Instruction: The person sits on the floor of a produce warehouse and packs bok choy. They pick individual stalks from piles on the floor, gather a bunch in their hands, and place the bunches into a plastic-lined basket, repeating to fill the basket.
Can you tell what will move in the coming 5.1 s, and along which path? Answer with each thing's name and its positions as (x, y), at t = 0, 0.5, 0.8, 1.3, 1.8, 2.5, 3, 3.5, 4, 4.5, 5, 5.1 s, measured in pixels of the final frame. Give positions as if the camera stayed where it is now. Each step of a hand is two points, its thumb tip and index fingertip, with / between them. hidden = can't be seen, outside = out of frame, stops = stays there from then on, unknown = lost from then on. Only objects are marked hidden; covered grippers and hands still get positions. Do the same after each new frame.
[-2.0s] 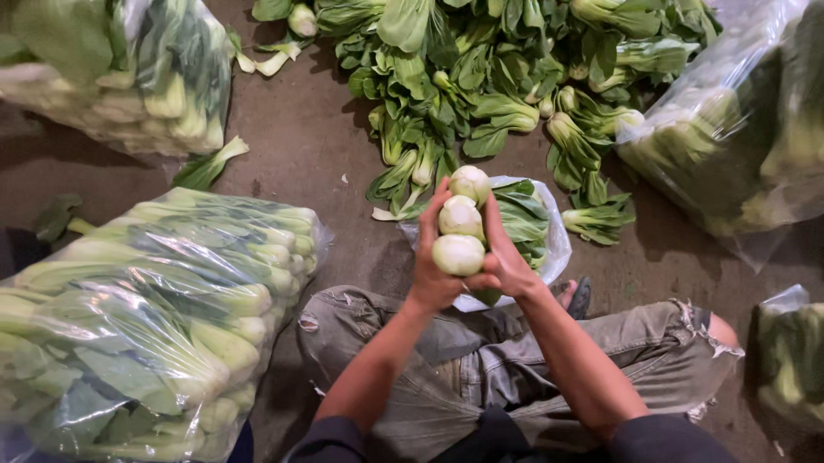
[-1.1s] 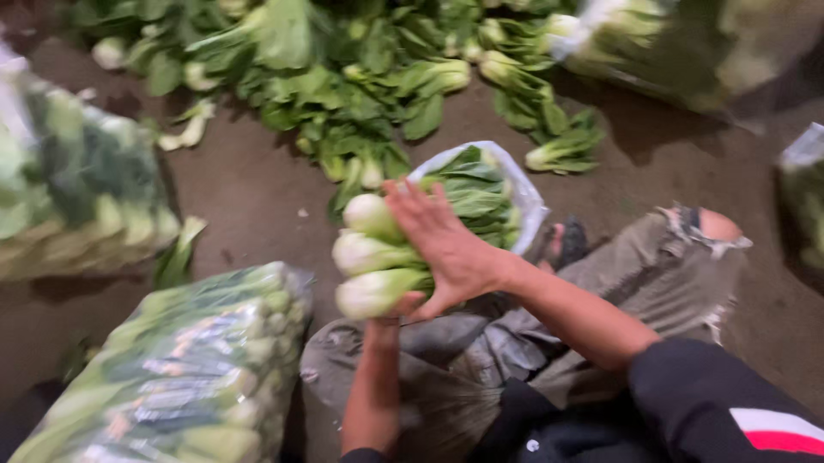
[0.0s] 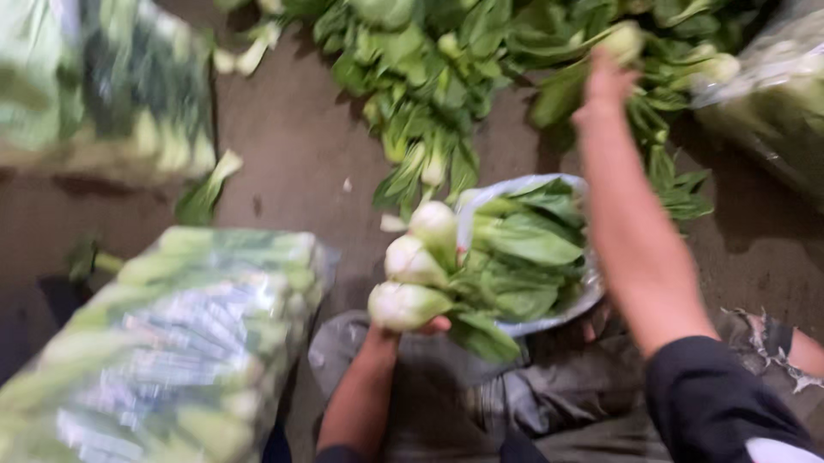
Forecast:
bunch of bok choy: (431, 273) (493, 339) (494, 337) (509, 339) (504, 353) (304, 402) (399, 326) (495, 351) (521, 357) (505, 270) (528, 240) (526, 240)
bok choy stalk: (600, 57) (544, 292) (548, 309) (563, 318) (548, 323) (298, 336) (420, 274) (551, 319) (575, 344) hidden hidden hidden
small bok choy stalk: (682, 201) (682, 201) (682, 201) (682, 201) (682, 201) (682, 201) (627, 198) (580, 248) (554, 280) hidden hidden hidden
open plastic bag of bok choy with rolled rim: (525, 255) (525, 255) (525, 255) (525, 255) (525, 255) (525, 255) (525, 255) (525, 255) (525, 255) (525, 255) (487, 236) (490, 236)
left hand: (425, 354)/(418, 242) (517, 408)/(479, 259) (524, 422)/(485, 276) (543, 396)/(502, 289) (525, 359)/(476, 275) (327, 410)/(274, 332) (447, 335)/(404, 267) (526, 405)/(508, 324) (542, 330)/(508, 275) (491, 294)/(493, 244) (510, 293)/(531, 211) (517, 305)/(530, 214)
right hand: (600, 38)/(615, 48) (548, 275)/(531, 209) (527, 320)/(523, 236) (570, 316)/(521, 241) (588, 327)/(514, 249) (470, 430)/(460, 329) (604, 203)/(602, 170) (574, 256)/(579, 215) (612, 304)/(534, 247) (598, 217)/(585, 191) (558, 235)/(535, 238) (556, 244)/(534, 247)

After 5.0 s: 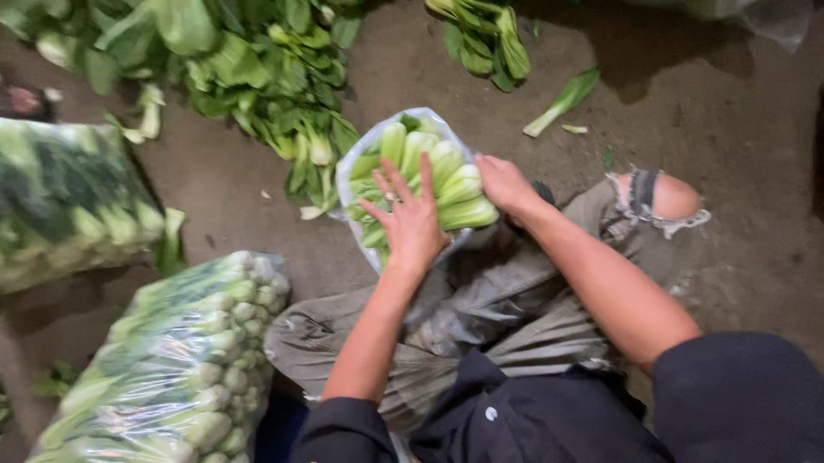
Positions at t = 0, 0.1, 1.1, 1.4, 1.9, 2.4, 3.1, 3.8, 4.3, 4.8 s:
bunch of bok choy: (431, 177) (430, 177) (426, 187) (426, 175) (419, 176) (411, 167) (415, 170) (413, 178) (364, 172) (380, 184)
left hand: (442, 230)/(416, 151) (453, 238)/(418, 154) (407, 230)/(442, 169) (425, 232)/(430, 149) (458, 231)/(441, 173) (446, 224)/(463, 188) (458, 232)/(443, 219) (459, 242)/(452, 224) (392, 243)/(393, 210) (415, 245)/(419, 215)
right hand: (481, 156)/(468, 166) (482, 165)/(467, 175) (474, 171)/(464, 177) (485, 167)/(475, 166) (483, 190)/(472, 183) (474, 181)/(468, 182) (487, 198)/(493, 172) (483, 232)/(485, 191) (376, 269)/(379, 266) (394, 274)/(392, 250)

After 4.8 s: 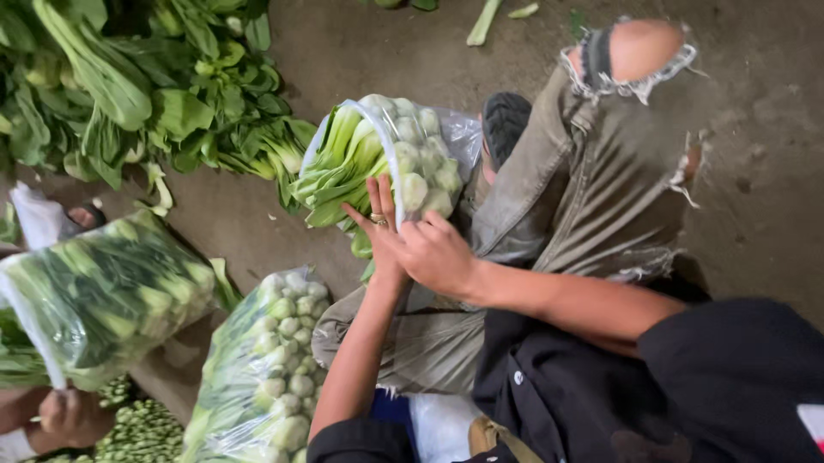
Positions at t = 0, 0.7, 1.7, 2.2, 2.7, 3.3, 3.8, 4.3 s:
bunch of bok choy: (358, 167) (358, 173) (356, 174) (351, 183) (382, 180) (391, 191) (386, 183) (371, 167)
open plastic bag of bok choy with rolled rim: (393, 161) (393, 169) (391, 168) (387, 172) (394, 185) (392, 185) (386, 173) (381, 170)
left hand: (418, 211)/(408, 181) (415, 219)/(421, 187) (423, 218)/(424, 188) (423, 223)/(422, 198) (356, 131)/(347, 120) (381, 135)/(378, 115) (370, 123)/(366, 107) (394, 177)/(380, 160)
right hand: (397, 249)/(386, 228) (411, 221)/(404, 197) (407, 241)/(404, 240) (402, 250)/(397, 234) (383, 90)/(384, 92) (388, 108)/(380, 105) (347, 97)/(346, 92) (405, 157)/(418, 148)

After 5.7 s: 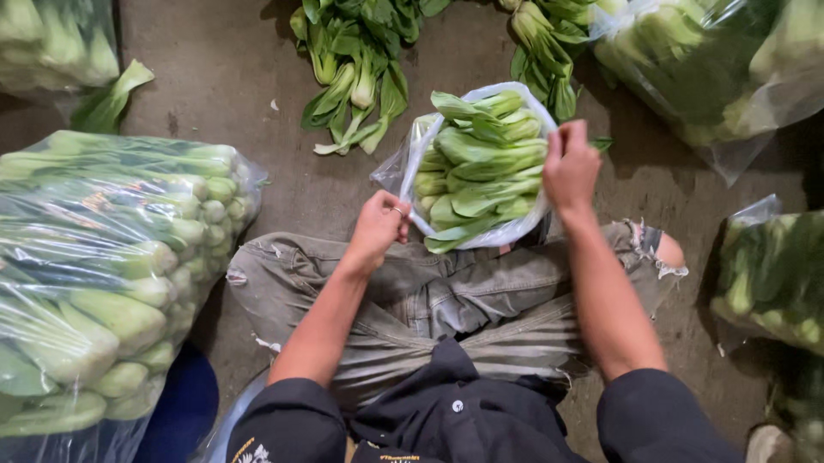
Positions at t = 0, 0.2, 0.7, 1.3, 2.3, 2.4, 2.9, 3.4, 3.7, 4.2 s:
bunch of bok choy: (487, 165) (487, 165) (481, 163) (479, 163) (462, 152) (472, 153) (482, 151) stops
left hand: (405, 200)/(400, 204) (409, 213)/(410, 208) (424, 235)/(429, 226) (396, 152)/(392, 151) (415, 106)/(407, 85) (414, 117)/(395, 88) (445, 227)/(433, 210) (436, 342)/(427, 260) (429, 330)/(465, 276) (466, 183)/(472, 174)
right hand: (555, 128)/(564, 129) (546, 147)/(559, 128) (465, 234)/(442, 162) (450, 175)/(463, 114) (412, 134)/(433, 89) (429, 129)/(445, 88) (469, 257)/(467, 242) (428, 282)/(417, 275) (432, 293)/(423, 267) (529, 182)/(525, 177)

